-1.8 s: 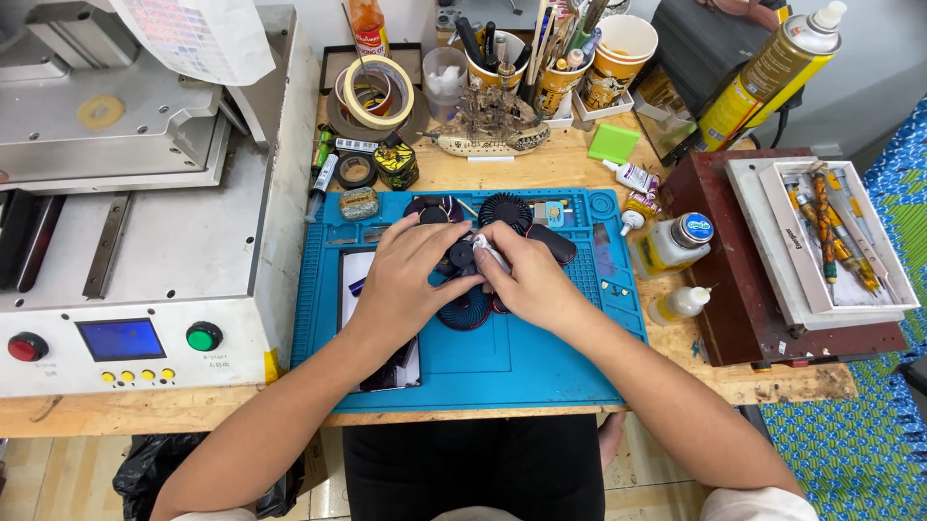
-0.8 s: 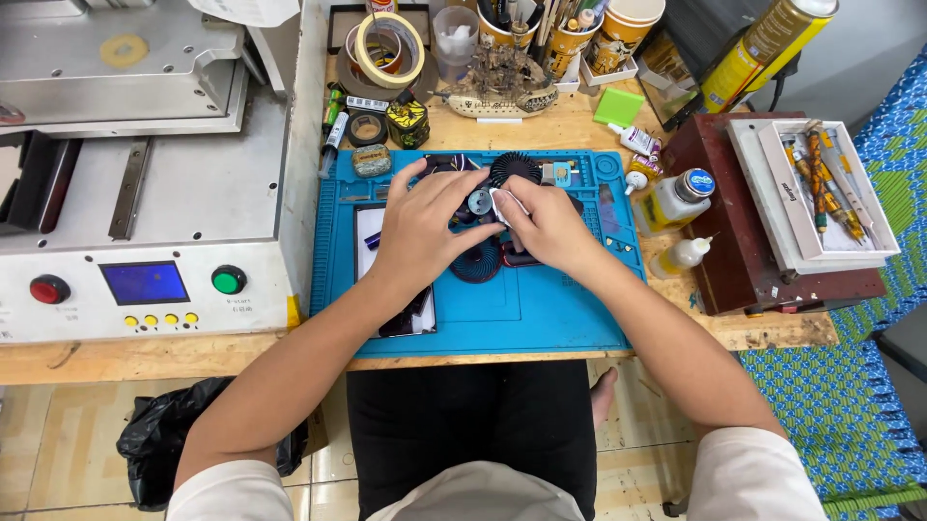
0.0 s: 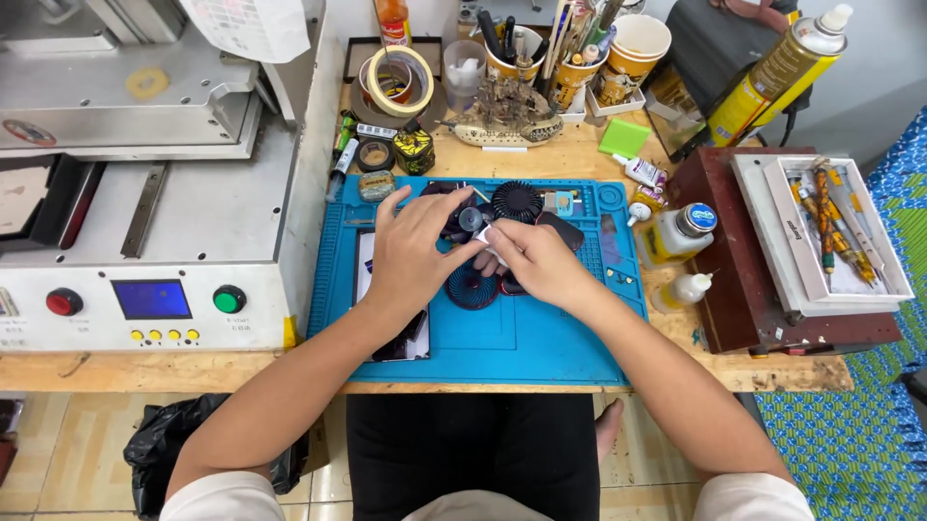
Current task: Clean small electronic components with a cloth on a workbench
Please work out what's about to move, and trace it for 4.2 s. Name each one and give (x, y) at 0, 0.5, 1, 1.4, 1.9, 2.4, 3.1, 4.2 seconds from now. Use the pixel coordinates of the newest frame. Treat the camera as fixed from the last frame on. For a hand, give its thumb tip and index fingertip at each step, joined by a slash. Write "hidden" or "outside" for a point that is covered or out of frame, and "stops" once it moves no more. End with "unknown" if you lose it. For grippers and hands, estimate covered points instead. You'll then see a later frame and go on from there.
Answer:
small white cleaning cloth: (487, 237) (503, 230) (500, 218) (499, 230) (494, 232) (496, 234) (506, 218) (485, 229)
right hand: (484, 235)/(478, 254) (503, 224)/(497, 245) (508, 212)/(512, 253) (499, 229)/(482, 223) (500, 227)/(488, 223) (500, 229)/(487, 233) (513, 208)/(514, 237) (489, 228)/(489, 225)

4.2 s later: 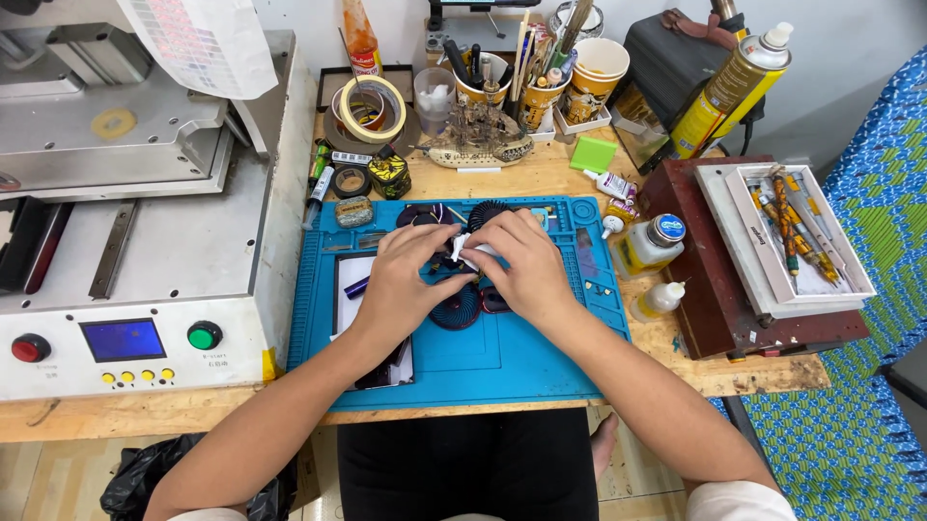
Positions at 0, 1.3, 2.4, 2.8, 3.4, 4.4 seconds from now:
small white cleaning cloth: (463, 249) (465, 254) (468, 253) (457, 270) stops
right hand: (467, 248)/(467, 245) (464, 253)/(465, 250) (468, 246)/(466, 247) (454, 271)/(456, 263) (463, 261)/(463, 257) (457, 262)/(457, 258)

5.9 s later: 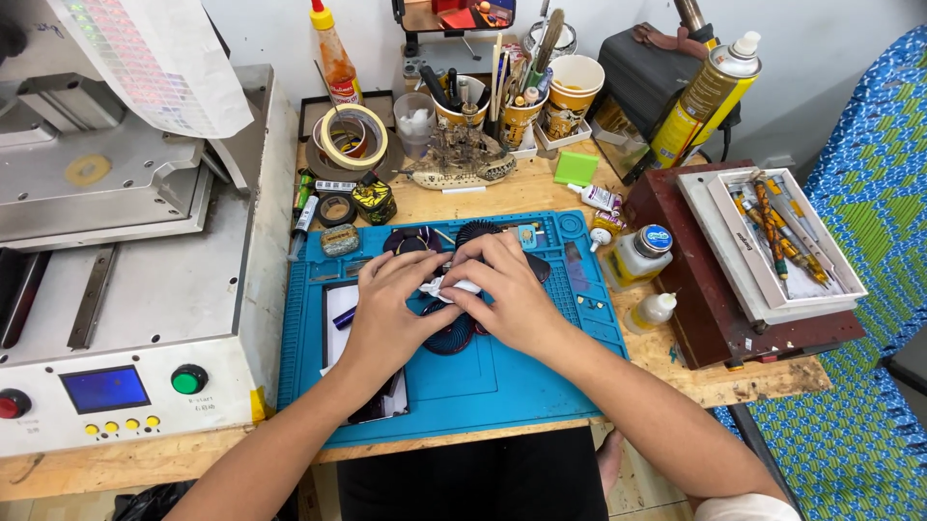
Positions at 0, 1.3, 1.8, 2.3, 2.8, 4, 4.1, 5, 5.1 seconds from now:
small white cleaning cloth: (448, 289) (447, 290) (448, 288) (451, 283) (451, 284) (460, 274) (460, 274) (451, 284) (451, 287)
right hand: (447, 288)/(445, 282) (446, 288)/(444, 281) (447, 288)/(445, 282) (451, 282)/(449, 277) (449, 281)/(448, 277) (460, 270)/(460, 268) (459, 271)/(459, 269) (454, 279)/(452, 276) (454, 279)/(451, 275)

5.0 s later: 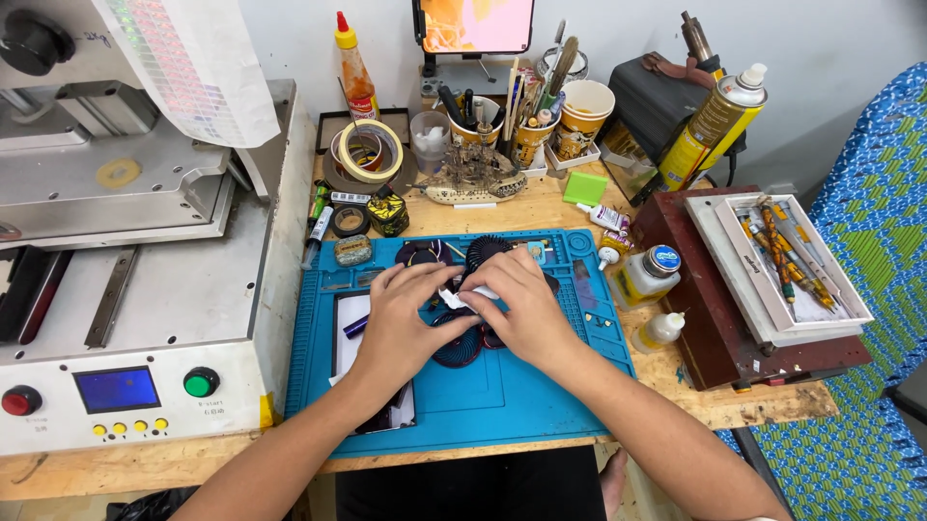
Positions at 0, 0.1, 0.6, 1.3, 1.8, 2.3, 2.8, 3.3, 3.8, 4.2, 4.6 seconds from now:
right hand: (465, 292)/(463, 289) (465, 292)/(463, 288) (468, 285)/(469, 282) (459, 295)/(460, 289) (460, 295)/(464, 291) (469, 291)/(474, 285) (476, 277)/(481, 268) (469, 280)/(473, 279) (463, 290)/(466, 287) (463, 290)/(454, 284) (466, 283)/(461, 280)

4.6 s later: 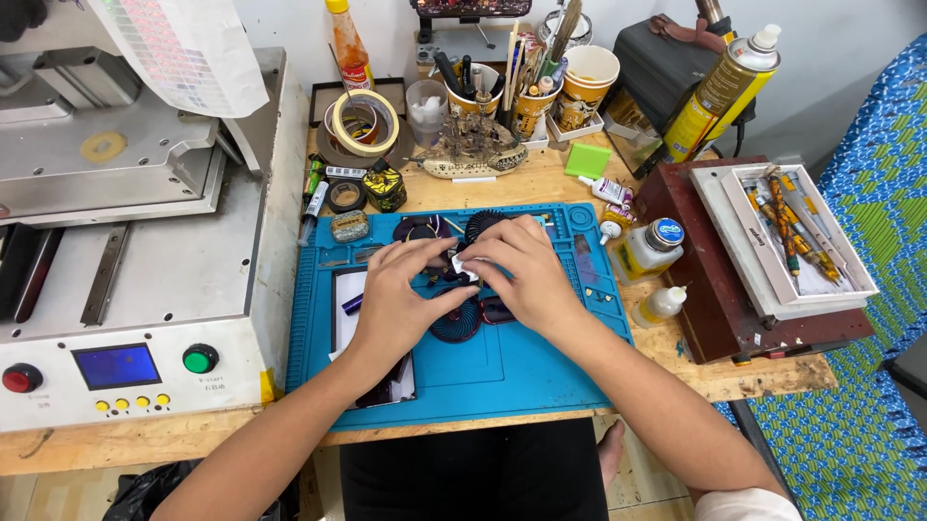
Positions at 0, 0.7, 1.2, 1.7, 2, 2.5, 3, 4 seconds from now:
right hand: (467, 257)/(462, 254) (469, 262)/(470, 253) (461, 266)/(464, 260) (464, 265)/(466, 258) (456, 276)/(457, 269) stops

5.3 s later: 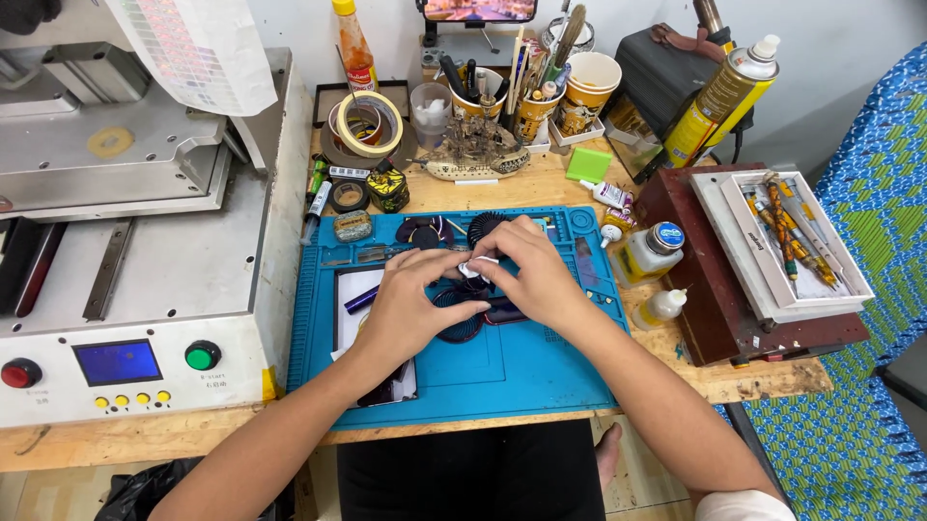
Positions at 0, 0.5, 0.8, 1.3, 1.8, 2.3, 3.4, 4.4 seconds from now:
small white cleaning cloth: (474, 266) (479, 255) (483, 252) (534, 220) (486, 256) (488, 260) (493, 264) (494, 278)
left hand: (479, 308)/(470, 255) (474, 297)/(462, 239) (479, 294)/(464, 232) (477, 288)/(463, 227) (475, 289)/(460, 227) (480, 301)/(476, 242) (477, 299)/(469, 230) (478, 317)/(489, 260)
right hand: (473, 263)/(475, 256) (477, 251)/(482, 250) (484, 250)/(483, 247) (537, 208)/(525, 217) (490, 248)/(489, 245) (479, 256)/(475, 238) (480, 255)/(463, 237) (476, 280)/(484, 279)

